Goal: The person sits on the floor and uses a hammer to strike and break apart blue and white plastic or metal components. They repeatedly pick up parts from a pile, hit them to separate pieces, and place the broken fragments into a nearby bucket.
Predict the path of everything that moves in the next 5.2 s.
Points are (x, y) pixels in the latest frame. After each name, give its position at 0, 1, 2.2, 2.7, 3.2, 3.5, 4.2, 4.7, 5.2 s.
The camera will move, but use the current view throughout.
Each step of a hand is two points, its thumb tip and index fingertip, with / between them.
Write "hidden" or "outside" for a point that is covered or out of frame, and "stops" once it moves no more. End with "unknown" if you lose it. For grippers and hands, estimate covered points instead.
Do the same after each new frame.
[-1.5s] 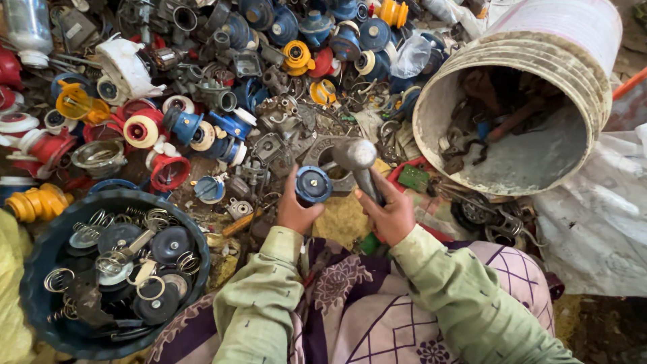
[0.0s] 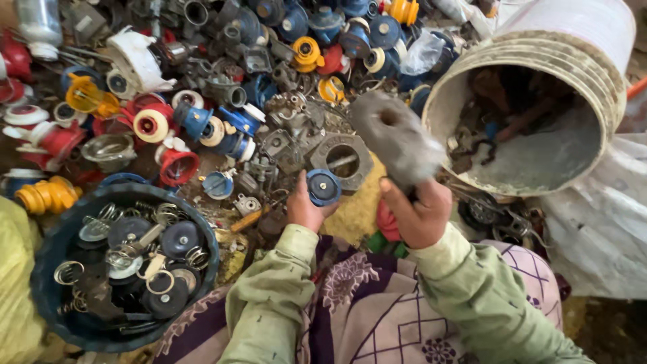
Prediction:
metal hammer with dark handle: (402, 157) (337, 189) (345, 178) (367, 164) (362, 173) (340, 188) (367, 174) (333, 188) (359, 177)
round blue plastic cap: (322, 188) (317, 196) (320, 189) (309, 185) (322, 193) (320, 195) (315, 189) stops
black rubber disc with spring: (322, 186) hidden (321, 188) (309, 183) (323, 192) (321, 190) stops
left hand: (338, 205)/(302, 170) (336, 202)/(303, 172) (336, 202)/(303, 172) (330, 201)/(289, 175) (331, 214)/(303, 169) (334, 211)/(315, 174) (331, 203)/(303, 175) stops
right hand: (383, 191)/(392, 174) (341, 208)/(346, 177) (350, 191)/(358, 169) (367, 185)/(370, 166) (362, 192)/(367, 170) (343, 207)/(351, 181) (367, 192)/(368, 196) (334, 199)/(353, 206) (349, 192)/(360, 200)

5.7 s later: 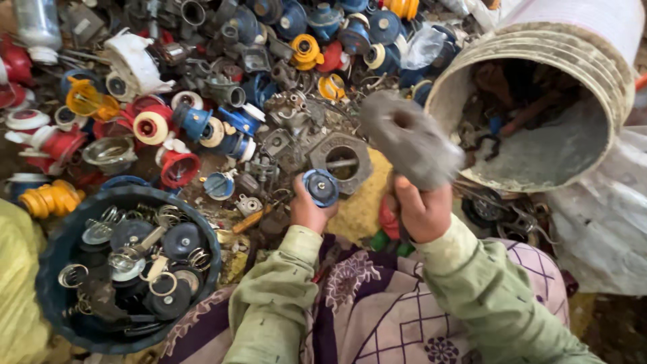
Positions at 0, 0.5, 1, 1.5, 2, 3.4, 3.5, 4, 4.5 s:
metal hammer with dark handle: (409, 162) (365, 164) (382, 187) (358, 271) (370, 286) stops
round blue plastic cap: (320, 188) (323, 189) (317, 188) (310, 191) (333, 227) (337, 214) (334, 218) (327, 225) (340, 215)
black rubber disc with spring: (320, 186) (323, 187) (318, 187) (310, 191) (331, 229) (336, 214) (334, 218) (324, 226) (340, 214)
left hand: (337, 201)/(304, 174) (338, 201)/(305, 175) (327, 201)/(302, 174) (320, 206)/(300, 178) (325, 252)/(306, 225) (323, 216)/(321, 212) (322, 216)/(320, 214) (310, 213)/(310, 211) (317, 208)/(315, 216)
right hand: (401, 181)/(393, 190) (370, 180)/(372, 204) (377, 190)/(378, 214) (345, 264)/(363, 257) (338, 225)/(333, 215) (354, 201)/(344, 202) (351, 203)/(344, 206) (336, 224)/(340, 220) (357, 200)/(351, 206)

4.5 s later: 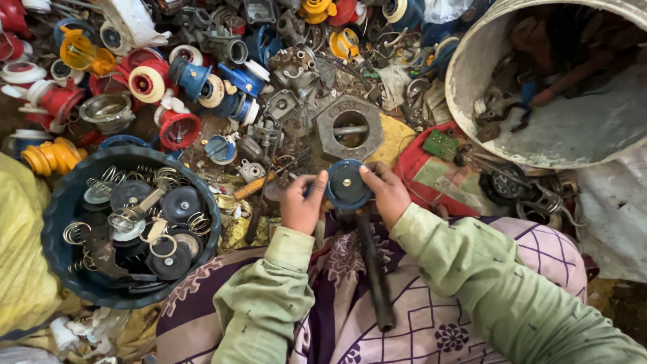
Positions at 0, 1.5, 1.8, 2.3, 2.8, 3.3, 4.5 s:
metal hammer with dark handle: (370, 259) (370, 259) (370, 259) (370, 259) (370, 259) (370, 259) (375, 232)
round blue plastic cap: (347, 184) (342, 182) (345, 182) (348, 165) (345, 184) (310, 171) (316, 152)
black rubber disc with spring: (347, 183) (339, 182) (344, 180) (346, 162) (343, 180) (310, 169) (316, 150)
small blue plastic fragment: hidden (318, 188) (298, 188) hidden hidden hidden hidden
left hand: (322, 176)/(321, 184) (353, 196)/(314, 167) (311, 175)/(312, 179) outside (347, 217)/(322, 159) (324, 181)/(296, 161) (328, 175)/(295, 136)
right hand: (365, 169)/(359, 175) (365, 170)/(353, 170) (370, 165)/(360, 166) (370, 149)/(360, 151) (362, 156)/(354, 158) (359, 212)/(374, 213) (354, 218)/(351, 221)

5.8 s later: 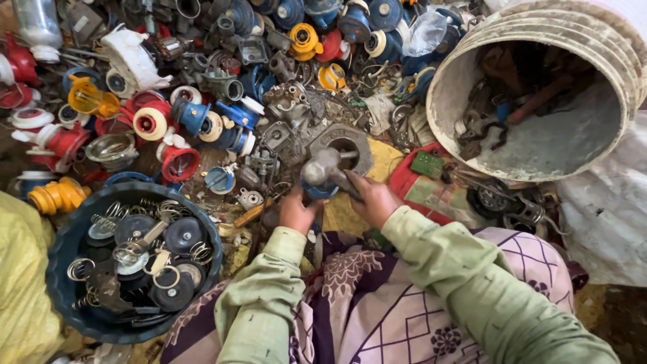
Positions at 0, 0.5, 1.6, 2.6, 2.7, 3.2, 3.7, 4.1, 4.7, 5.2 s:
metal hammer with dark handle: (337, 176) (358, 162) (345, 170) (346, 171) (346, 171) (346, 171) (346, 171) (360, 163) (342, 174) (334, 172)
left hand: (326, 200)/(305, 173) (333, 204)/(298, 167) (330, 198)/(299, 165) (329, 198)/(298, 164) (329, 197)/(298, 164) (330, 197)/(296, 163) stops
right hand: (352, 200)/(349, 168) (357, 187)/(366, 157) (349, 196)/(353, 170) (349, 196)/(355, 169) (350, 195)/(355, 169) (349, 196)/(355, 169) (349, 196)/(354, 168) (357, 187)/(367, 158) (345, 195)/(348, 161) (338, 196)/(340, 161)

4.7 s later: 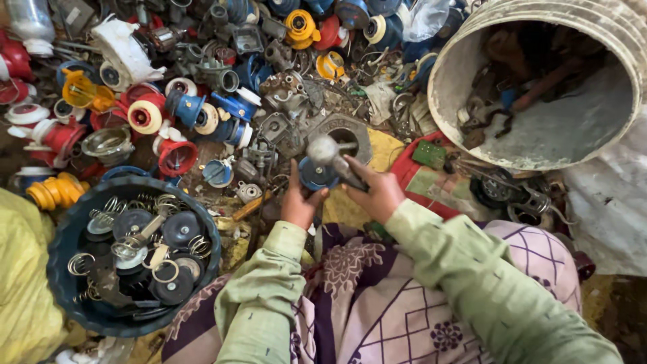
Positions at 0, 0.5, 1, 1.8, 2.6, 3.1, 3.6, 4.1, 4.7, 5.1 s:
metal hammer with dark handle: (339, 165) (331, 163) (360, 151) (378, 271) stops
round blue plastic cap: (317, 173) (318, 178) (320, 171) (320, 187) (345, 199) (363, 184) (361, 187) (360, 199) (413, 136) (367, 161)
black rubber disc with spring: (318, 171) (318, 175) (320, 169) (319, 187) (345, 206) (345, 202) (334, 198) (348, 214) (262, 233) (119, 267)
left hand: (326, 193)/(292, 160) (328, 193)/(294, 160) (328, 190)/(298, 163) (329, 205)/(303, 165) (365, 214)/(344, 196) (359, 200)/(341, 191) (317, 185)/(339, 199) (362, 211)/(352, 227) (242, 230)/(252, 238) (123, 261)/(115, 270)
right hand: (345, 187)/(347, 152) (339, 187)/(340, 152) (355, 174)/(368, 145) (354, 220)/(358, 213) (360, 182)/(347, 191) (383, 165)/(367, 174) (378, 171)/(371, 179) (354, 196)/(365, 191) (428, 116)/(416, 126) (379, 139)/(372, 137)

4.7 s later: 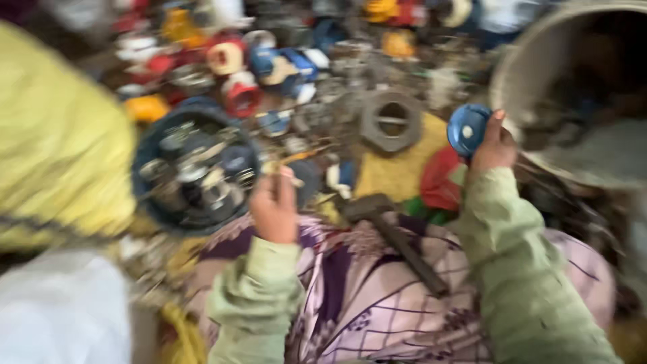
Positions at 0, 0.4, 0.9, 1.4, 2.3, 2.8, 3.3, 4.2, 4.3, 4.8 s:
round blue plastic cap: (469, 130) (414, 145) (351, 179) hidden hidden hidden hidden hidden hidden hidden
black rubber disc with spring: (300, 182) (182, 179) hidden hidden (186, 182) stops
blue and white valve body: (341, 178) (341, 178) (341, 178) (341, 178) (355, 168) (380, 169) (384, 173) (462, 127) (469, 124) (493, 118)
left hand: (284, 175)/(290, 187) (184, 178)/(176, 185) (327, 182)/(337, 184) (79, 103)/(92, 101) (360, 190)/(347, 162) (376, 195)/(369, 152) (391, 195)/(380, 164) (311, 189)/(289, 188) (316, 197)/(298, 191) (327, 252)/(329, 243)
right hand: (491, 111)/(475, 121) (432, 125)/(426, 123) (397, 145)/(380, 159) (398, 146)/(384, 162) (404, 152)/(393, 166) (403, 155)/(382, 164) (397, 165)/(406, 171) (495, 117)/(472, 121) (505, 116)/(479, 117) (528, 113)/(491, 111)

